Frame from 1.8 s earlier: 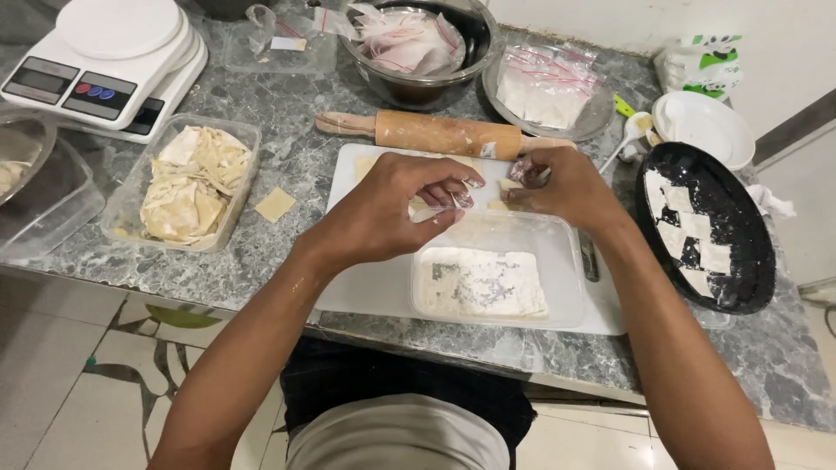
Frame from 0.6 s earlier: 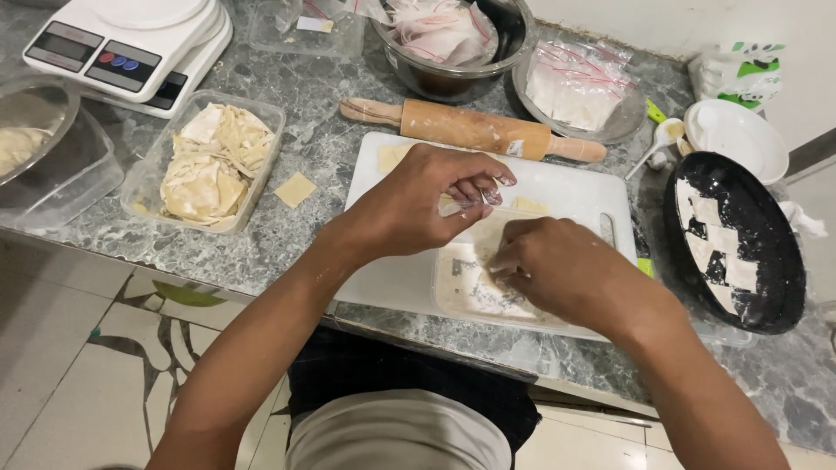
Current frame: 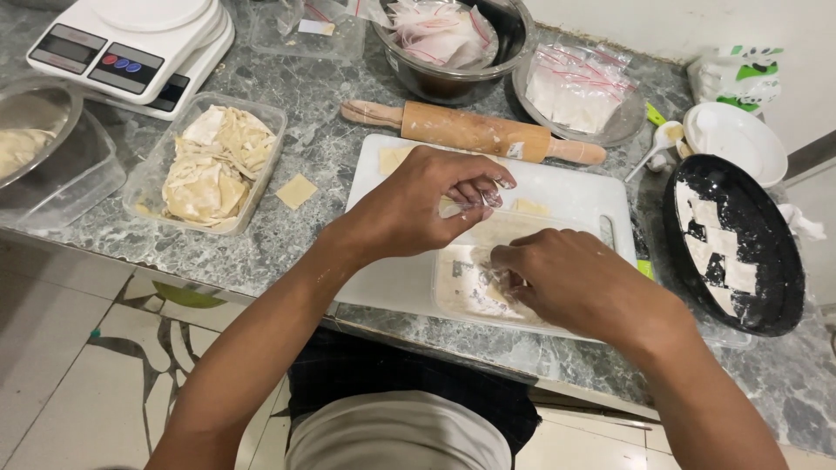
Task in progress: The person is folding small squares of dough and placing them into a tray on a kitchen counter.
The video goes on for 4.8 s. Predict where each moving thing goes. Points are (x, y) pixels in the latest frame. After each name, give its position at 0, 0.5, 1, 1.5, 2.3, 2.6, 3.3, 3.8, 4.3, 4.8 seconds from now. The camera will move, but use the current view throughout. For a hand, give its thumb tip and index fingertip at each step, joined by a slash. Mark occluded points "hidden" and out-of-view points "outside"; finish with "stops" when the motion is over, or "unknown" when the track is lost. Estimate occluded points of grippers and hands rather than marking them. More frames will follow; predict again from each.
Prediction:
small dough square: hidden (511, 301) (511, 290) (511, 279) (527, 247) stops
left hand: (486, 212)/(512, 183) (487, 211)/(512, 187) (488, 209)/(512, 188) (494, 214)/(514, 187) (513, 202)/(519, 193) (516, 259)/(525, 220) (505, 246)/(530, 229) (520, 239)/(522, 235) (514, 249)/(519, 234) (508, 254)/(518, 238)
right hand: (517, 294)/(511, 286) (526, 292)/(512, 285) (512, 257)/(496, 248) (516, 294)/(508, 288) (540, 249)/(522, 241) (527, 251)/(515, 251) (527, 257)/(513, 247) (525, 252)/(527, 246) (520, 262)/(521, 243) (520, 261)/(517, 248)

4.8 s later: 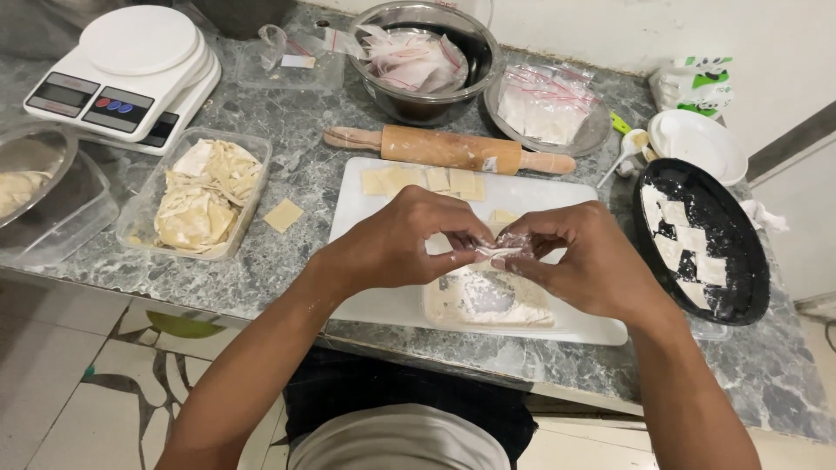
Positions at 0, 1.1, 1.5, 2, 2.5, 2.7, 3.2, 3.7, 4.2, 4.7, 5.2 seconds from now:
small dough square: (495, 252) (501, 244) (499, 253) (498, 258) (498, 253) (496, 256) (503, 248) (503, 251) (504, 249) (731, 186) (709, 193)
left hand: (482, 262)/(490, 246) (489, 248)/(493, 235) (481, 256)/(495, 234) (487, 254)/(509, 212) (480, 247)/(501, 208) (484, 271)/(497, 234) (490, 266)/(494, 268) (489, 256)/(509, 207) (498, 260)/(499, 245) (506, 256)/(504, 242) (499, 242)/(494, 235)
right hand: (495, 268)/(492, 256) (496, 259)/(496, 255) (506, 257)/(495, 253) (489, 268)/(503, 253) (503, 260)/(501, 262) (502, 259)/(486, 261) (508, 275)/(504, 262) (512, 255)/(498, 257) (508, 257)/(507, 248) (746, 186)/(759, 184) (721, 190)/(726, 184)

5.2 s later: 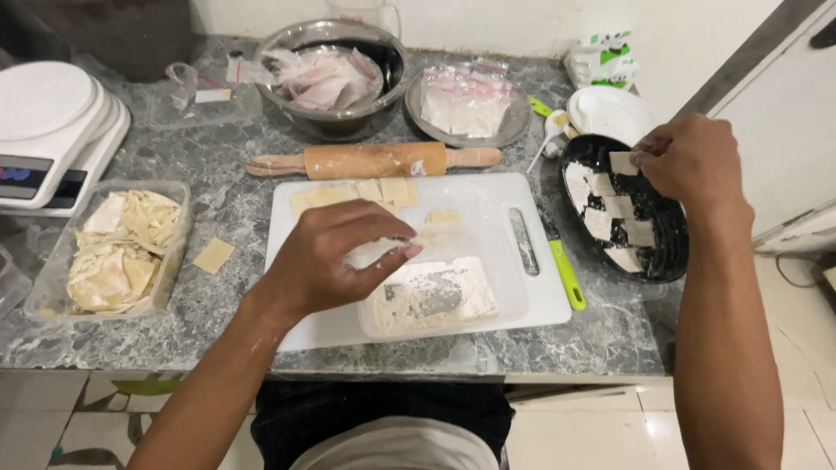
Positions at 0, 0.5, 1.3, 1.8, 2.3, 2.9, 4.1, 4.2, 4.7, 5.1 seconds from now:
clear plastic flour container: (439, 279) (439, 279) (432, 282) (431, 273) (431, 272) (426, 267) (411, 257) (414, 258) (415, 265) (418, 269)
small dough square: (444, 219) (444, 219) (444, 219) (451, 216) (460, 193) (422, 242) (444, 204) (442, 206) (428, 242) (409, 251)
left hand: (415, 251)/(411, 244) (413, 244)/(408, 238) (384, 393)/(348, 198) (394, 347)/(313, 203) (394, 344)/(319, 202) (388, 340)/(305, 208) (395, 329)/(275, 210) (393, 323)/(285, 211) (390, 323)/(288, 216) (390, 327)/(302, 227)
right hand: (637, 158)/(641, 152) (645, 139)/(657, 126) (490, 211)/(450, 197) (486, 215)/(452, 199) (464, 192)/(469, 204) (432, 245)/(430, 231) (459, 209)/(457, 195) (457, 208)/(455, 197) (445, 223)/(441, 218) (449, 236)/(441, 245)

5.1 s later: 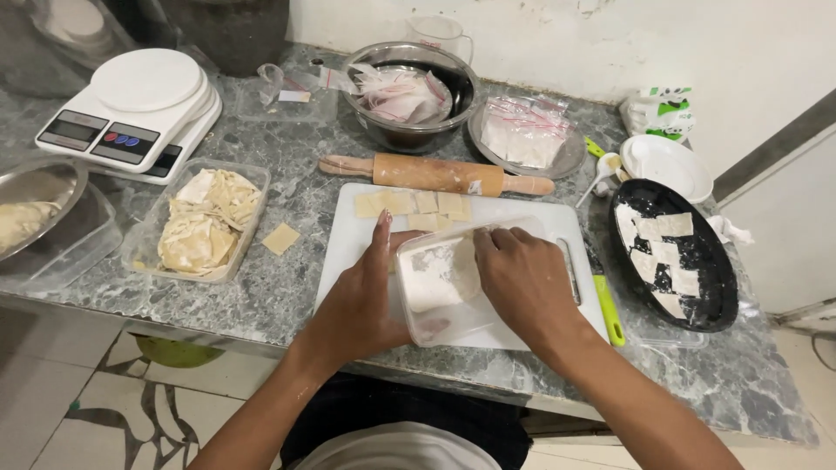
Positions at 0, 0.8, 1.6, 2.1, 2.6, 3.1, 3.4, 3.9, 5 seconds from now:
clear plastic flour container: (464, 281) (458, 275) (461, 277) (459, 281) (449, 287) (444, 288) (449, 289) (457, 286) (461, 283)
small dough square: (466, 261) (478, 258) (474, 279) (477, 268) (431, 299) (442, 295) (449, 292) (462, 287) (475, 281)
left hand: (442, 328)/(385, 221) (436, 330)/(376, 216) (439, 333)/(381, 223) (440, 345)/(375, 222) (440, 344)/(380, 224) (441, 342)/(378, 222) (442, 342)/(382, 225) (437, 340)/(378, 226) (444, 338)/(386, 230)
right hand: (504, 253)/(495, 260) (500, 254)/(481, 244) (500, 280)/(504, 293) (512, 247)/(514, 266) (437, 276)/(420, 262) (446, 281)/(435, 271) (427, 287)/(414, 277) (482, 286)/(468, 286) (501, 272)/(507, 278)

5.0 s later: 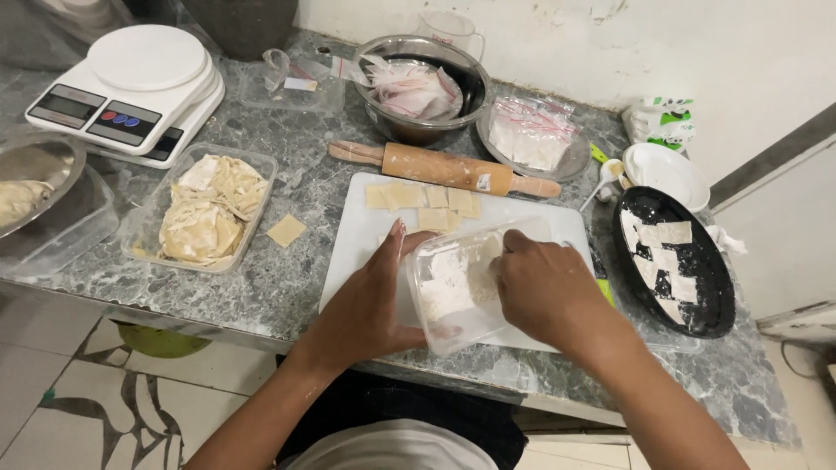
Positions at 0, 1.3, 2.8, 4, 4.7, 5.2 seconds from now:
small dough square: (482, 281) (490, 284) (457, 299) (469, 285) (461, 289) (473, 281)
left hand: (451, 338)/(401, 227) (448, 348)/(387, 222) (446, 342)/(402, 228) (448, 345)/(401, 216) (449, 345)/(402, 211) (446, 349)/(399, 208)
right hand: (509, 273)/(513, 279) (517, 271)/(490, 263) (477, 297)/(469, 282) (470, 283)/(473, 274) (457, 301)/(472, 293) (480, 272)/(495, 290)

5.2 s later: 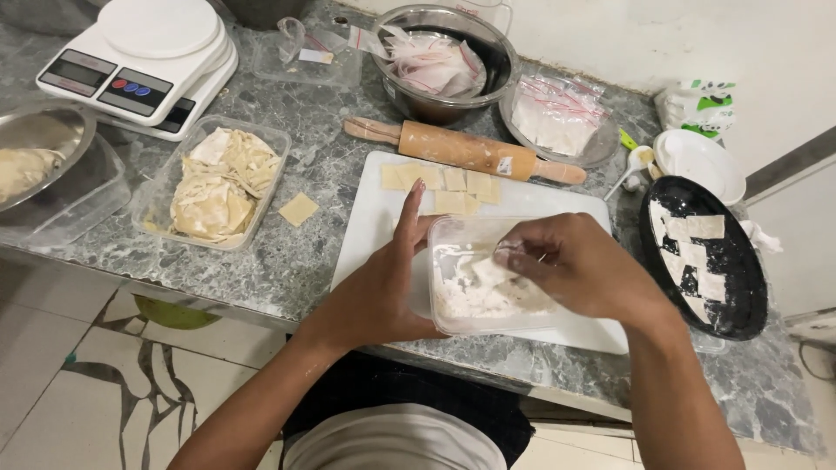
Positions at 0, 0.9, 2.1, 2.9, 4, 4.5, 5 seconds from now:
small dough square: (491, 270) (508, 254) (501, 239) (520, 239) (508, 244) stops
left hand: (460, 340)/(416, 190) (473, 325)/(416, 159) (503, 231)/(507, 224) (515, 250)/(516, 242) (497, 238)/(512, 207) (499, 243)/(512, 217) (506, 255)/(517, 233)
right hand: (499, 261)/(514, 281) (518, 258)/(516, 236) (526, 274)/(512, 259) (529, 251)/(523, 237) (522, 269)/(509, 233) (524, 243)/(509, 243) (529, 248)/(517, 245)

